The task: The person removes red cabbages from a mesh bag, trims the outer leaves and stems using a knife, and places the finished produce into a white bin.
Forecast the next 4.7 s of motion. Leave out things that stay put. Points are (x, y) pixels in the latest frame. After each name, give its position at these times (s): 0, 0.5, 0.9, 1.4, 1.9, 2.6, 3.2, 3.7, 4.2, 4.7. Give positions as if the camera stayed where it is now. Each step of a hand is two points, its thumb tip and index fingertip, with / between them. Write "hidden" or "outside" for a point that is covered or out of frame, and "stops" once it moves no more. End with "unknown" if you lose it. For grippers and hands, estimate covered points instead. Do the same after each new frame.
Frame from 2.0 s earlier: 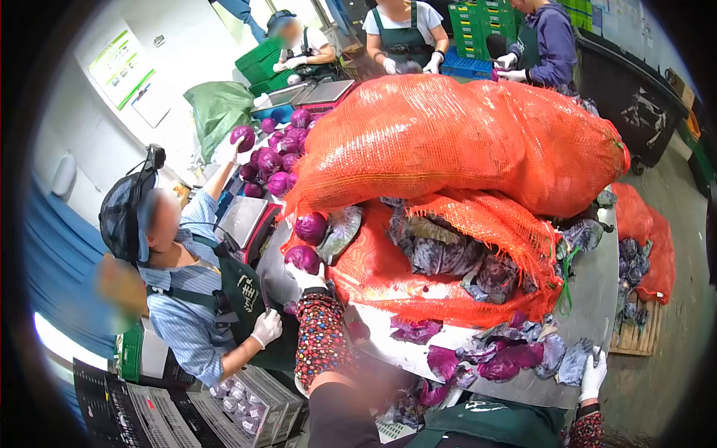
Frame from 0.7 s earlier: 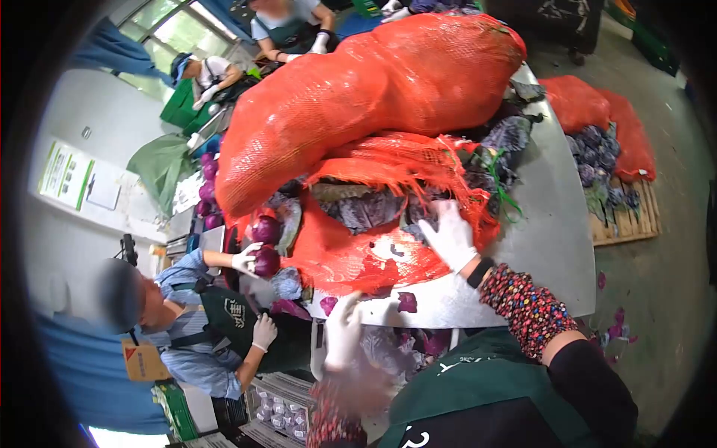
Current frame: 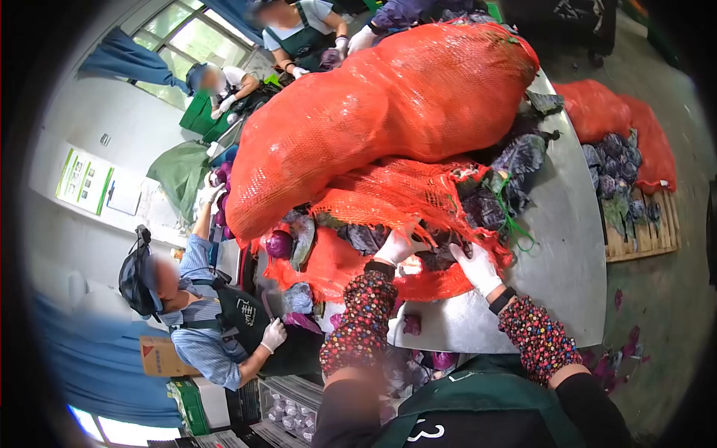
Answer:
red cabbage: (438, 250) (428, 278) (452, 303) (464, 285) (446, 306) (428, 300) (425, 302) (437, 326) (400, 337) (300, 376)
curved knife: hidden hidden (451, 277) (468, 261) (462, 258) (447, 292) (449, 300) (459, 317) (469, 335) (462, 330)
bunch of gray-purple outer leaves: hidden hidden hidden hidden hidden (460, 281) (462, 288) (460, 297) (437, 342) (384, 338)
left hand: (427, 248)/(422, 219) (449, 302)/(411, 270) (462, 306)/(449, 285) (479, 296)/(459, 261) (456, 323)/(438, 295) (429, 315)/(423, 279) (435, 319)/(423, 285) (447, 345)/(433, 316) (403, 344)/(381, 321) (282, 388)/(291, 363)
right hand: (452, 248)/(460, 241) (439, 319)/(467, 269) (452, 309)/(470, 278) (476, 274)/(482, 266) (469, 274)/(475, 262) (460, 309)/(455, 290) (460, 317)/(459, 310) (468, 317)/(469, 313) (476, 354)/(476, 343) (428, 359)/(431, 355)

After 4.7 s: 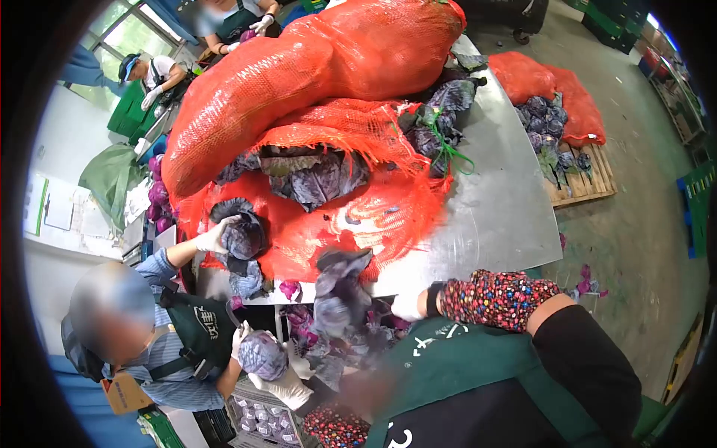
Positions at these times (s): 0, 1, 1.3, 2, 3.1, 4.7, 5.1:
red cabbage: (262, 354) (404, 254) (408, 251) (400, 264) (404, 265) (384, 277) (409, 267)
curved knife: (427, 256) (410, 250) (414, 241) hidden (402, 243) (401, 250) (426, 239)
purple cabbage leaves: hidden hidden hidden hidden hidden (347, 281) (381, 276)
left hand: (247, 371)/(249, 341) (425, 267)/(390, 236) (427, 262)/(394, 232) (415, 281)/(380, 256) (428, 275)/(383, 250) (363, 290)/(370, 260) (430, 281)/(390, 249)
right hand: (393, 309)/(396, 306) (428, 265)/(421, 237) (426, 254)/(422, 232) (425, 244)/(422, 230) (420, 249)/(410, 242) (403, 283)/(399, 247) (429, 258)/(428, 249)

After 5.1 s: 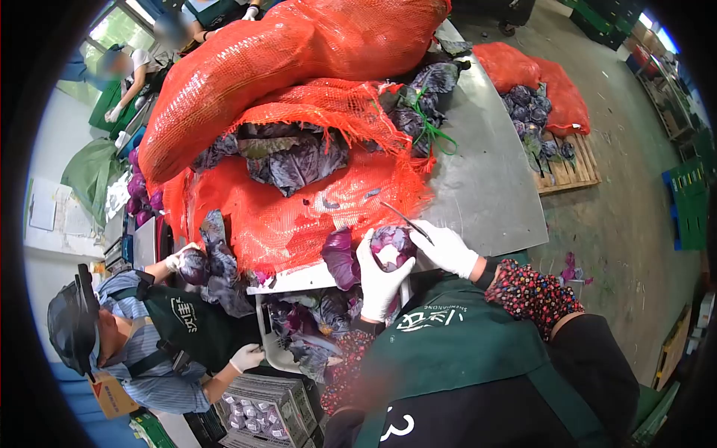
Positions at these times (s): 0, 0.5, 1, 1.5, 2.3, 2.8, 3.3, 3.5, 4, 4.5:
red cabbage: (391, 249) (401, 247) (403, 240) (418, 240) (402, 253) (410, 255) (405, 245) (405, 246) (403, 245) (352, 257)
curved knife: (408, 221) (401, 239) (402, 226) (403, 231) (406, 239) (409, 228) (412, 219) (412, 239) (413, 216) (441, 184)
left hand: (413, 263)/(371, 231) (419, 260)/(382, 231) (424, 251)/(386, 225) (435, 246)/(401, 225) (415, 281)/(391, 234) (417, 281)/(393, 229) (423, 259)/(391, 230) (430, 261)/(390, 228) (425, 261)/(380, 235) (324, 276)/(343, 245)
right hand: (412, 239)/(411, 231) (421, 253)/(414, 222) (421, 247)/(413, 230) (420, 209)/(418, 206) (419, 257)/(409, 222) (428, 221)/(420, 214) (430, 230)/(424, 212) (425, 249)/(423, 224) (429, 234)/(423, 237) (454, 200)/(448, 220)

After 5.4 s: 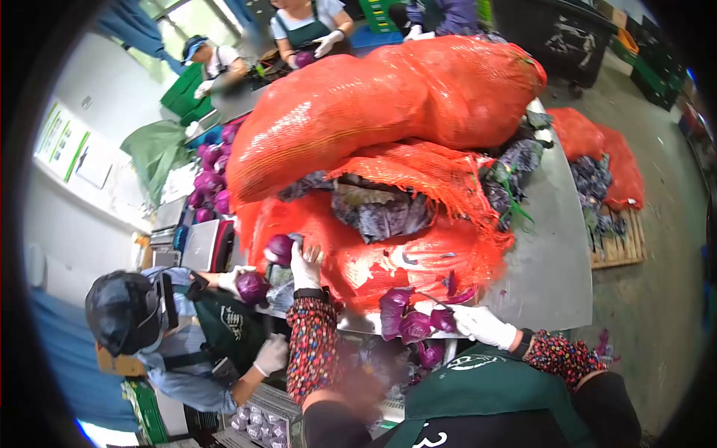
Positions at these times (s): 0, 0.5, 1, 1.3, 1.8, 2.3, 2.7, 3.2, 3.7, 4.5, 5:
red cabbage: (281, 249) (261, 223) (261, 223) (261, 223) (261, 223) (261, 223) (261, 223) hidden hidden hidden hidden
red cabbage: (495, 195) (495, 195) (495, 195) (495, 195) (496, 196) (427, 270) (472, 284) (478, 277) (479, 282) (472, 290) (471, 283)
curved knife: (441, 304) (471, 286) (499, 268) (513, 258) (515, 276) (495, 301) (498, 263) (518, 269) (510, 275) (499, 282) (498, 268)
large blue-gray cabbage leaf: hidden hidden hidden hidden hidden hidden hidden (513, 286) (504, 262) (556, 231) (556, 231)
left hand: (295, 241)/(299, 242) (485, 348)/(486, 311) (473, 328)/(469, 299) (454, 237)/(450, 215) (491, 224)/(501, 187) (436, 283)/(403, 256) (487, 305)/(472, 277) (488, 290)/(459, 264) (492, 296)/(461, 271) (483, 300)/(446, 280) (481, 289)/(449, 272)
right hand: (456, 314)/(443, 309) (444, 277)/(448, 255) (415, 331)/(413, 328) (505, 266)/(499, 259) (509, 293)/(504, 286) (497, 318)/(488, 311) (487, 289)/(484, 274) (521, 289)/(516, 281) (508, 259)/(507, 246) (514, 296)/(515, 292) (506, 280)/(502, 276)

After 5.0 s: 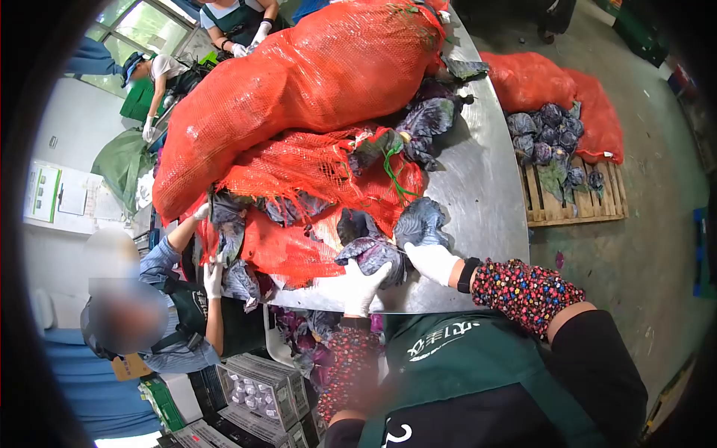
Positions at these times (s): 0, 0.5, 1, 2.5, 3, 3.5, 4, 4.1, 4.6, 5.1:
red cabbage: (371, 262) (362, 294) (375, 280) (393, 280) (397, 287) (383, 289) (381, 282) (380, 280) (390, 272) (384, 294)
curved knife: (398, 247) (393, 233) (378, 275) (389, 269) (393, 224) (393, 259) (384, 271) (384, 266) (384, 234) (383, 195)
left hand: (386, 267)/(356, 249) (383, 306)/(347, 280) (398, 293)/(362, 267) (415, 286)/(372, 270) (414, 307)/(393, 268) (403, 299)/(366, 279) (399, 290)/(366, 267) (400, 288)/(367, 266) (408, 278)/(369, 260) (391, 292)/(364, 279)
right hand: (411, 258)/(410, 252) (410, 252)/(413, 246) (400, 280)/(387, 253) (404, 278)/(389, 254) (412, 235)/(407, 231) (411, 267)/(399, 242) (403, 274)/(388, 251) (400, 270)/(386, 250) (404, 245)/(403, 240) (403, 215)/(402, 200)

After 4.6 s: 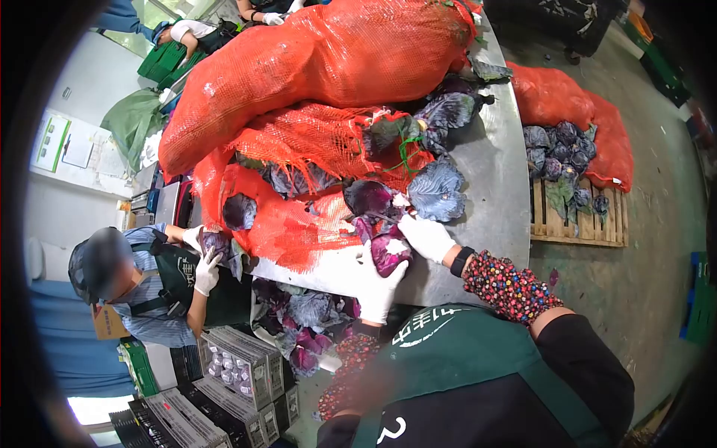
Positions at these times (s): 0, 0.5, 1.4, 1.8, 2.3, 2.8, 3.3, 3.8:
red cabbage: (389, 255) (380, 276) (390, 267) (395, 272) (382, 278) (351, 275) (361, 267) (375, 262)
curved knife: (387, 218) (392, 178) (385, 238) (382, 241) (394, 228) (407, 221) (424, 223) (427, 216)
left hand: (406, 266)/(368, 242) (386, 278)/(360, 261) (408, 288)/(372, 248) (406, 297)/(374, 252) (387, 305)/(362, 263) (354, 289)/(328, 261) (328, 286)/(338, 253) (350, 269)/(365, 246)
right hand: (405, 232)/(404, 228) (409, 201)/(410, 187) (392, 267)/(396, 242) (398, 265)/(404, 253) (408, 257)/(411, 252) (415, 248)/(418, 241) (438, 244)/(439, 235) (432, 256)/(431, 216)

